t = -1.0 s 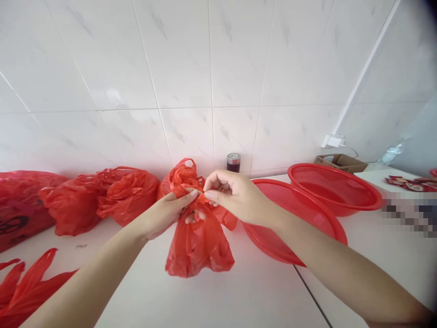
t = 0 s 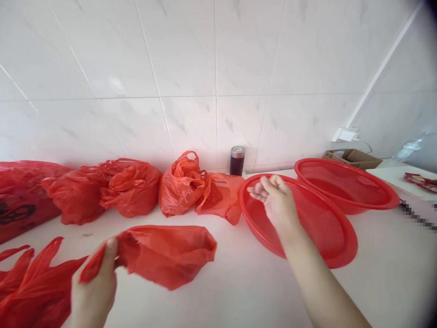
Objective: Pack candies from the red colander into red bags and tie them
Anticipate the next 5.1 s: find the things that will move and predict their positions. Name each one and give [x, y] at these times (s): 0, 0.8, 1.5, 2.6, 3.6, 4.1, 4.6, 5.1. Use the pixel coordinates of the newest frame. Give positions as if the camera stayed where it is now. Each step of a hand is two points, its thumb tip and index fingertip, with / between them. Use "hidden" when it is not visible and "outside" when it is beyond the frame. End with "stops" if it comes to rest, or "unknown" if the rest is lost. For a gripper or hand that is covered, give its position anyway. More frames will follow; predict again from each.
red plastic bag: [166, 255] [194, 277] [193, 254] [198, 249] [203, 263] [182, 267] [139, 271] [86, 276]
left hand: [135, 236]/[139, 238] [168, 246]/[172, 241] [149, 271]/[156, 263] [179, 235]/[182, 231] [189, 255]/[191, 238] [172, 257]/[174, 260] unknown
right hand: [246, 183]/[258, 196] [183, 244]/[174, 227] [211, 211]/[209, 203] [213, 229]/[209, 215] [221, 218]/[218, 213] [208, 235]/[203, 238] [208, 234]/[207, 236] [204, 245]/[203, 247]

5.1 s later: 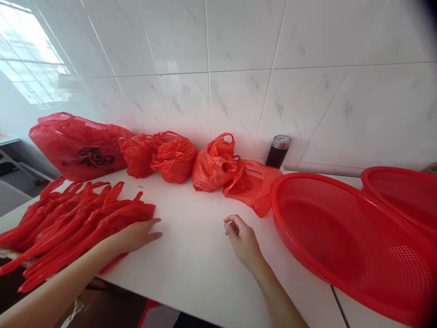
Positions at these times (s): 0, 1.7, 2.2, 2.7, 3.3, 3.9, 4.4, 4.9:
red plastic bag: [239, 180] [239, 180] [239, 180] [239, 180] [243, 176] [222, 226] [219, 250] [231, 240]

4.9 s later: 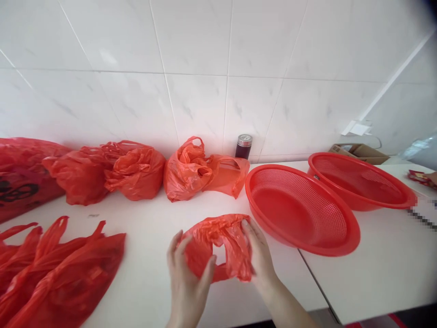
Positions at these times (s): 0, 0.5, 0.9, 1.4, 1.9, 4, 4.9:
red plastic bag: [220, 244] [219, 248] [244, 266] [214, 262] [239, 269] [223, 266] [225, 263]
left hand: [202, 253]/[187, 236] [167, 227]/[166, 220] [201, 236]/[197, 238] [174, 250]/[171, 244] [214, 248]/[225, 233] [187, 245]/[192, 234] [186, 243]/[193, 236]
right hand: [243, 221]/[237, 224] [266, 236]/[268, 234] [233, 281]/[223, 267] [260, 291]/[236, 252] [249, 301]/[237, 297] [327, 249]/[325, 252] [327, 252]/[327, 257]

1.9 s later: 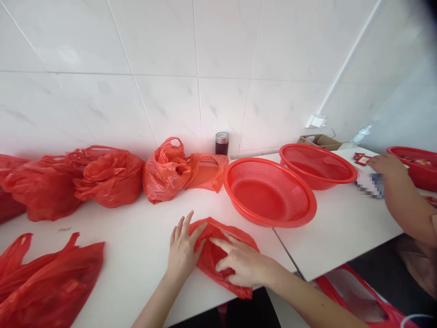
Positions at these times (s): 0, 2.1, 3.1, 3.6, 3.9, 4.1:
red plastic bag: [222, 255] [209, 254] [209, 250] [208, 251] [218, 246] [224, 242]
left hand: [197, 240]/[206, 225] [170, 241]/[175, 231] stops
right hand: [229, 279]/[219, 278] [296, 224]/[295, 228] [297, 228]/[297, 232] [298, 220]/[298, 219] [319, 184]/[335, 178] [315, 178]/[324, 176]

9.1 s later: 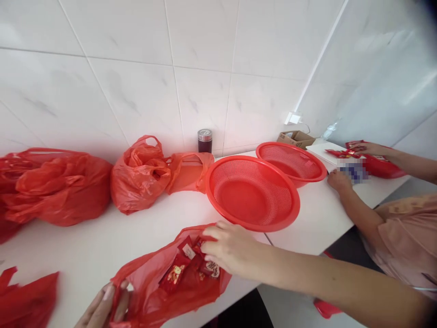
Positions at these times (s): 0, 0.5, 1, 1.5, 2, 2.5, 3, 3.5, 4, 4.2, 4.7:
red plastic bag: [171, 278] [164, 293] [177, 269] [142, 313] [132, 280] [176, 275] [161, 259] [177, 261] [176, 253] [176, 255] [171, 267]
handful of wrapped candies: [190, 261] [174, 279] hidden hidden hidden hidden hidden hidden hidden hidden hidden
right hand: [204, 260]/[204, 261] [235, 220]/[232, 221] [225, 166]/[220, 161] [89, 218]/[80, 207] [162, 267]/[156, 267] [163, 218]/[151, 219] [212, 199]/[209, 213] [190, 218]/[190, 222] [191, 218]/[193, 220] [191, 219]/[193, 220] [196, 213]/[195, 216]

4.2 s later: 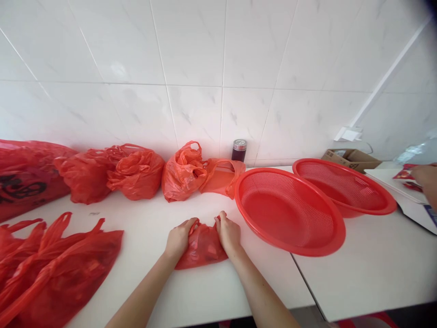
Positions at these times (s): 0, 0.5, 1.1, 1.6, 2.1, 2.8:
red plastic bag: [201, 245] [198, 252] [207, 255] [109, 259] [104, 259] [104, 259]
left hand: [192, 231]/[199, 223] [168, 249]/[171, 266] [203, 232]/[206, 233] [107, 241]/[98, 231] [150, 244]/[147, 236] [135, 231]/[137, 228]
right hand: [218, 218]/[219, 220] [224, 214]/[222, 217] [227, 215]/[226, 209] [223, 215]/[224, 208] stops

